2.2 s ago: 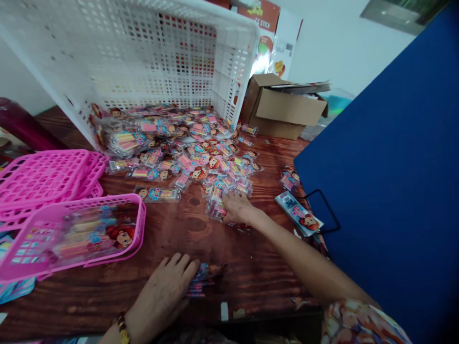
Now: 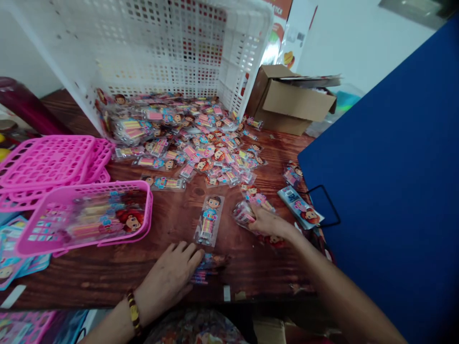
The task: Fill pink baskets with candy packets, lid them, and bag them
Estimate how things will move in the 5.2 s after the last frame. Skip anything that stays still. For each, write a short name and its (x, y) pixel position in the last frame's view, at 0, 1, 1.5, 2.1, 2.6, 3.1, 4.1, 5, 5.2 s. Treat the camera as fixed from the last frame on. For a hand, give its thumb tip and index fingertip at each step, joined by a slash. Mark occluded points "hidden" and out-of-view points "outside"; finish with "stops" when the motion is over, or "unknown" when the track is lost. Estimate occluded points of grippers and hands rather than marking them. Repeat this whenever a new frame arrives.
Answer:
pink plastic basket with handles: (90, 218) (90, 218) (90, 218) (90, 218) (90, 218) (90, 218) (90, 218) (121, 218) (136, 227)
stack of cartoon boy candy packets: (207, 268) (207, 273) (209, 270) (206, 274) (211, 265) (213, 261) (198, 262) (212, 224) (224, 210)
small bunch of clear candy packets: hidden (191, 189) (201, 237) (193, 225) (188, 228) (190, 232) hidden hidden hidden
cartoon boy candy packet: (209, 220) (209, 220) (209, 220) (197, 203) hidden hidden hidden hidden hidden
left hand: (188, 279)/(203, 256) (194, 289)/(204, 257) (194, 286)/(203, 261) (192, 283)/(202, 258) (199, 279)/(205, 257) (195, 280)/(206, 257) (197, 274)/(205, 233) (100, 197)/(104, 191) (113, 221)/(115, 196)

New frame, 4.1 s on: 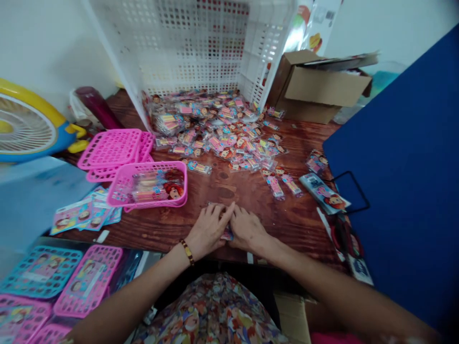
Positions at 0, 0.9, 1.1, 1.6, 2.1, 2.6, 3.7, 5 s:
pink plastic basket with handles: (148, 185) (168, 190) (181, 195) (220, 208) (224, 204) (223, 203) (218, 200) hidden
stack of cartoon boy candy packets: (227, 231) (238, 201) (250, 187) (219, 193) (217, 195) (224, 202) (221, 199) (166, 175)
left hand: (227, 238)/(234, 205) (155, 173)/(155, 170) (166, 190)/(165, 172) (216, 217)/(195, 202) (214, 220)/(193, 203) (216, 210)/(219, 197) (225, 219)/(215, 212) unknown
right hand: (231, 242)/(226, 212) (243, 218)/(243, 193) (249, 204)/(254, 179) (223, 210)/(231, 184) (214, 213)/(227, 181) (229, 192)/(224, 182) (237, 205)/(230, 200) (239, 195)/(240, 185)

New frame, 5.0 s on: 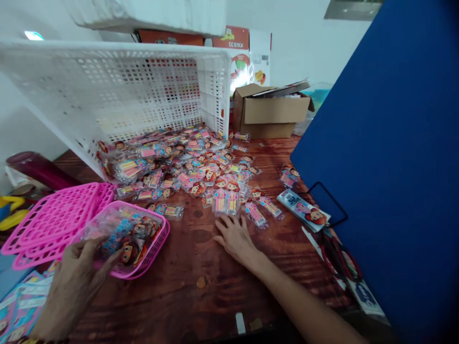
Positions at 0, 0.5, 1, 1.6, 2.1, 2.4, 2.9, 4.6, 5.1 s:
stack of red-haired girl candy packets: (226, 199) (215, 228) (219, 235) (232, 234) (216, 227) (210, 232) (205, 221) hidden (184, 260)
right hand: (214, 236)/(214, 223) (224, 224)/(227, 214) (255, 221)/(259, 217) (265, 211)/(268, 211) (223, 230)/(221, 227) (224, 235)/(222, 226) (220, 235)/(217, 226) (216, 225)/(222, 213) (223, 188)/(221, 183)

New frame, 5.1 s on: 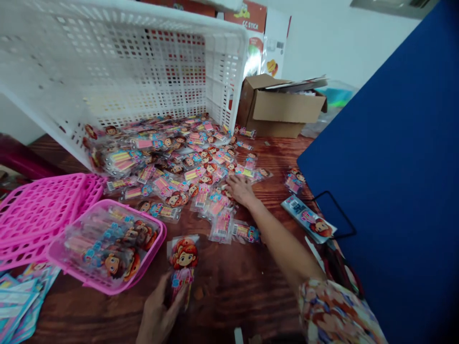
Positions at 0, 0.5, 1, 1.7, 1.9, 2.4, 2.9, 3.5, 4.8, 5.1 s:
small bunch of girl candy packets: hidden hidden hidden (250, 208) (242, 207) (227, 206) (241, 195) (252, 249) (221, 263) (229, 270)
right hand: (226, 189)/(224, 183) (223, 200)/(222, 191) (236, 230)/(234, 219) (244, 211)/(251, 212) (238, 212)/(244, 210) (224, 215)/(231, 204) (239, 206)/(241, 200) (269, 254)/(263, 242) (228, 247)/(221, 245) (237, 258)/(232, 253)

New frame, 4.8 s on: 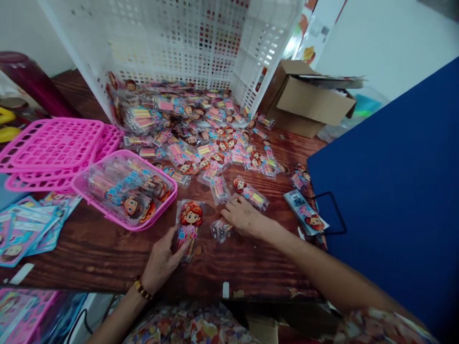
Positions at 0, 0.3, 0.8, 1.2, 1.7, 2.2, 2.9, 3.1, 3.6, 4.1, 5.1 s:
pink plastic basket with handles: (125, 189) (125, 189) (125, 189) (125, 189) (125, 189) (125, 189) (125, 189) (125, 189) (125, 189) (133, 192) (190, 238)
stack of red-haired girl candy packets: (189, 228) (189, 227) (184, 231) (172, 245) (202, 252) (199, 247) (190, 238) (189, 240) (192, 237) (200, 247) (194, 223)
small bunch of girl candy packets: (221, 229) (227, 236) (218, 244) (215, 219) (202, 208) (199, 233) hidden hidden hidden hidden hidden
girl candy packet with pink sticks: (218, 186) (218, 186) (220, 200) (221, 194) hidden hidden hidden hidden hidden hidden hidden
left hand: (189, 240)/(185, 227) (189, 239)/(185, 227) (184, 244)/(181, 233) (168, 266)/(169, 250) (192, 258)/(199, 251) (193, 251)/(195, 232) (191, 251)/(177, 219) (189, 252)/(178, 220) (172, 256)/(168, 229) (127, 154)/(131, 150) (171, 268)/(171, 254)
right hand: (230, 218)/(223, 215) (236, 229)/(232, 224) (231, 241)/(222, 228) (223, 205)/(214, 205) (213, 219)/(209, 204) (203, 241)/(194, 227) (205, 253)/(194, 227) (205, 252)/(195, 231) (206, 248)/(195, 226) (215, 264)/(202, 238) (194, 244)/(203, 194)

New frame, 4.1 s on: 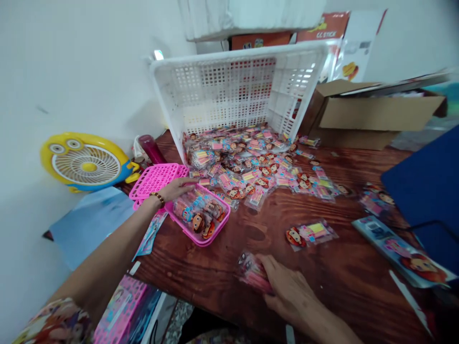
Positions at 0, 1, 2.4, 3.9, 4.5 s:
pink plastic basket with handles: (199, 213) (247, 252) stops
stack of red-haired girl candy packets: (255, 271) (251, 237) (251, 247) (246, 247) (245, 247)
left hand: (196, 185)/(198, 182) (233, 284)/(231, 272) (240, 266)/(243, 243) (244, 264)/(246, 242) (245, 263)/(247, 242)
right hand: (274, 295)/(256, 263) (254, 260)/(257, 215) (259, 230)/(254, 212) (249, 240)/(246, 222) (254, 249)/(247, 226)

